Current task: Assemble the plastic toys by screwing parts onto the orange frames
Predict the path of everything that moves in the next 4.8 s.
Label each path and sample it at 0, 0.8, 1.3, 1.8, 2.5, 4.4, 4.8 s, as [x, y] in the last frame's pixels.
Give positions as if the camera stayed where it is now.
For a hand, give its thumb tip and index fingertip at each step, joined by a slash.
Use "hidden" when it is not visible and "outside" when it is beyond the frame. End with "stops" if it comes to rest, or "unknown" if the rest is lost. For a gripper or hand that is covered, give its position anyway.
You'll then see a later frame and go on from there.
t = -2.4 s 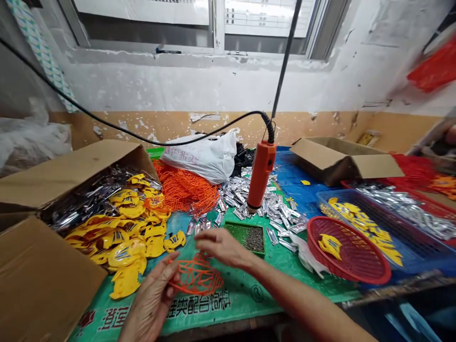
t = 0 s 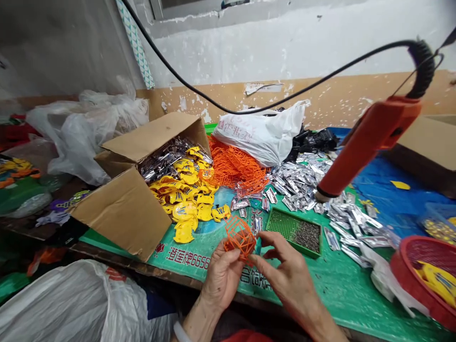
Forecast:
orange plastic lattice frame: [240, 237] [240, 242] [238, 244] [238, 246] [241, 248] [257, 260] [261, 260]
small teal plastic part: [256, 246] [251, 248] [248, 249] [248, 250] [248, 254] [255, 255] [260, 256]
orange corded electric screwdriver: [363, 147] [363, 147] [363, 147] [363, 147] [363, 147] [363, 147] [338, 156]
left hand: [241, 249]/[239, 235] [243, 243]/[242, 235] [243, 242]/[242, 237] [242, 244]/[243, 237] [253, 254]/[249, 240] [259, 252]/[255, 242] [263, 254]/[259, 244]
right hand: [252, 253]/[254, 236] [250, 256]/[249, 237] [250, 256]/[246, 241] [249, 257]/[246, 242] [246, 260]/[248, 245] [370, 199]/[437, 173] [303, 166]/[311, 155]

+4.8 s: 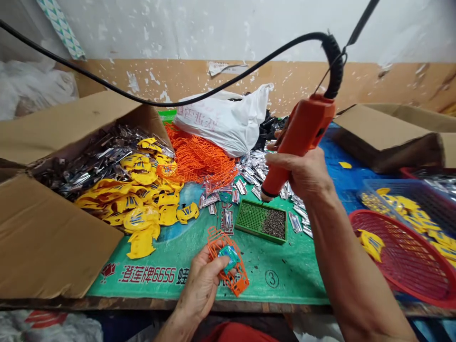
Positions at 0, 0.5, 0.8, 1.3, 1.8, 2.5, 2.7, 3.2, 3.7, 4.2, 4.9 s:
orange corded electric screwdriver: [296, 145] [294, 167] [295, 169] [294, 170] [302, 170] [288, 198] [282, 198] [280, 197] [266, 202] [260, 201] [259, 205]
left hand: [231, 256]/[228, 243] [236, 254]/[235, 242] [237, 255]/[234, 243] [238, 254]/[234, 242] [239, 254]/[235, 243] [240, 253]/[237, 239] [240, 253]/[236, 239] [241, 254]/[237, 240] [244, 256]/[242, 242] [240, 258]/[240, 241] [236, 259]/[236, 248]
right hand: [265, 156]/[273, 144] [264, 182]/[275, 180] [265, 184]/[273, 184] [264, 185]/[272, 185] [269, 185]/[278, 184] [252, 223]/[263, 206] [251, 221]/[263, 192] [256, 223]/[266, 187] [261, 224]/[270, 187] [262, 222]/[271, 189] [256, 226]/[267, 188]

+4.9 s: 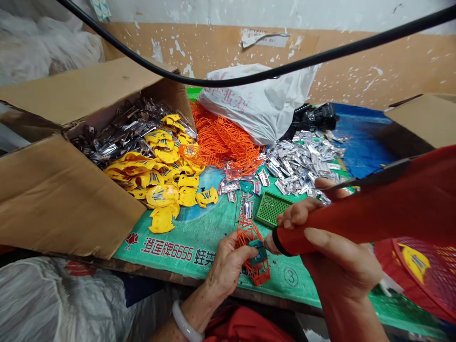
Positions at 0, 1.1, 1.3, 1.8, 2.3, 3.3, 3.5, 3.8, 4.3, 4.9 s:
orange plastic lattice frame: [254, 254] [254, 254] [253, 253] [254, 253] [255, 256] [263, 252] [262, 251] [262, 251] [260, 253] [255, 249]
orange corded electric screwdriver: [375, 206] [372, 208] [369, 212] [370, 221] [386, 229] [362, 163] [355, 163] [353, 164] [353, 164] [402, 162]
left hand: [259, 252]/[258, 240] [258, 250]/[258, 240] [258, 250]/[258, 240] [261, 252]/[258, 238] [261, 250]/[259, 239] [264, 244]/[261, 236] [262, 244]/[261, 235] [263, 245]/[261, 234] [263, 244]/[262, 235] [260, 242]/[241, 216]
right hand: [307, 226]/[322, 183] [311, 226]/[326, 185] [305, 231]/[322, 185] [300, 234]/[320, 191] [286, 237]/[306, 207] [305, 174]/[313, 175] [299, 174]/[310, 174] [299, 174]/[309, 175] [301, 174]/[307, 176] [321, 179]/[329, 177]

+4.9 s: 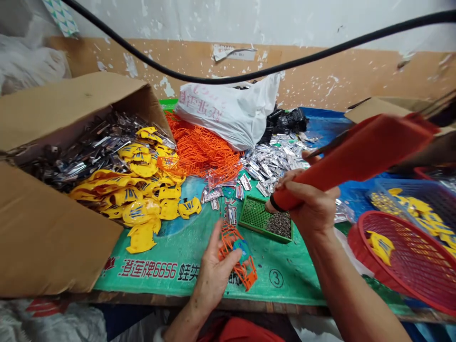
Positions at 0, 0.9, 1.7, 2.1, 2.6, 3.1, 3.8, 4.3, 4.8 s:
small teal plastic part: [240, 251] [243, 254] [243, 254] [239, 249] [237, 248] [236, 247] [235, 246] [232, 246] [230, 244]
orange corded electric screwdriver: [346, 161] [328, 195] [333, 198] [342, 206] [346, 216] [350, 215] [352, 220] [357, 223] [350, 223]
left hand: [242, 248]/[224, 224] [244, 249]/[244, 249] [244, 251]/[245, 252] [239, 245]/[236, 234] [236, 243]/[234, 234] [235, 242]/[228, 224] [235, 239]/[227, 223] [232, 238]/[226, 225] [228, 237]/[224, 226]
right hand: [287, 181]/[294, 179] [278, 224]/[287, 175] [268, 228]/[279, 180] [289, 225]/[304, 177] [282, 236]/[298, 195] [277, 236]/[294, 201] [275, 238]/[294, 200] [267, 237]/[277, 214] [265, 240]/[274, 212]

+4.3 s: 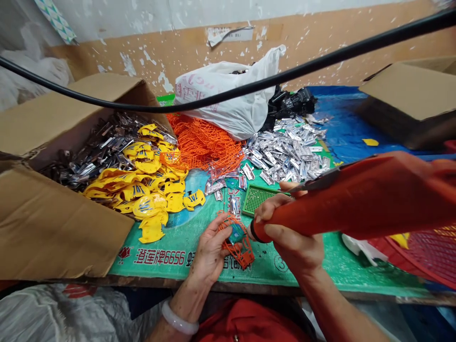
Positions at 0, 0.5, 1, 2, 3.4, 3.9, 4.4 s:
orange corded electric screwdriver: [356, 202] [348, 204] [362, 140] [309, 149] [330, 190] stops
right hand: [263, 223]/[273, 200] [261, 225]/[270, 198] [294, 161]/[301, 161] [272, 162]/[276, 162] [262, 223]/[275, 175] [267, 223]/[280, 172] [270, 222]/[283, 171]

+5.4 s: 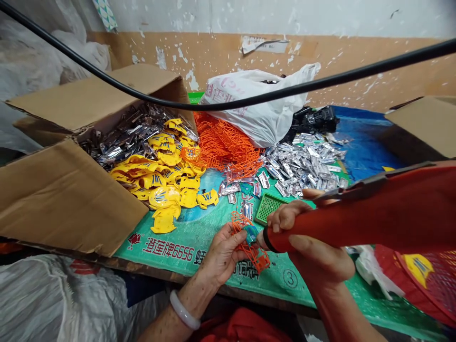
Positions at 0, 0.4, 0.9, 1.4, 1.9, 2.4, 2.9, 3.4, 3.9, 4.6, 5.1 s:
orange plastic lattice frame: [250, 243] [250, 244] [246, 243] [249, 251] [241, 249] [237, 247] [232, 242] [234, 238] [236, 229] [244, 239] [251, 234]
small teal plastic part: [250, 235] [250, 235] [249, 236] [247, 251] [239, 245] [236, 242] [229, 237] [237, 231] hidden hidden hidden
orange corded electric screwdriver: [365, 213] [362, 217] [425, 185] [369, 164] [393, 142] [369, 125] stops
small silver plastic part: hidden hidden hidden hidden hidden hidden [261, 181] [245, 216] [243, 225] [251, 245] [253, 256]
left hand: [250, 232]/[244, 229] [249, 231]/[247, 228] [248, 225]/[244, 228] [243, 239]/[249, 224] [237, 230]/[241, 222] [234, 229]/[236, 219] [224, 224]/[228, 215] [232, 225]/[234, 217] [243, 237]/[240, 220] [253, 249]/[251, 225] [253, 265]/[257, 232]
right hand: [291, 235]/[304, 202] [282, 242]/[295, 203] [346, 204]/[370, 159] [313, 179]/[324, 177] [328, 180]/[419, 149] [254, 189]/[258, 182] [258, 193]/[262, 186] [253, 232]/[248, 219] [241, 255]/[235, 243] [257, 245]/[246, 238] [263, 254]/[264, 260]

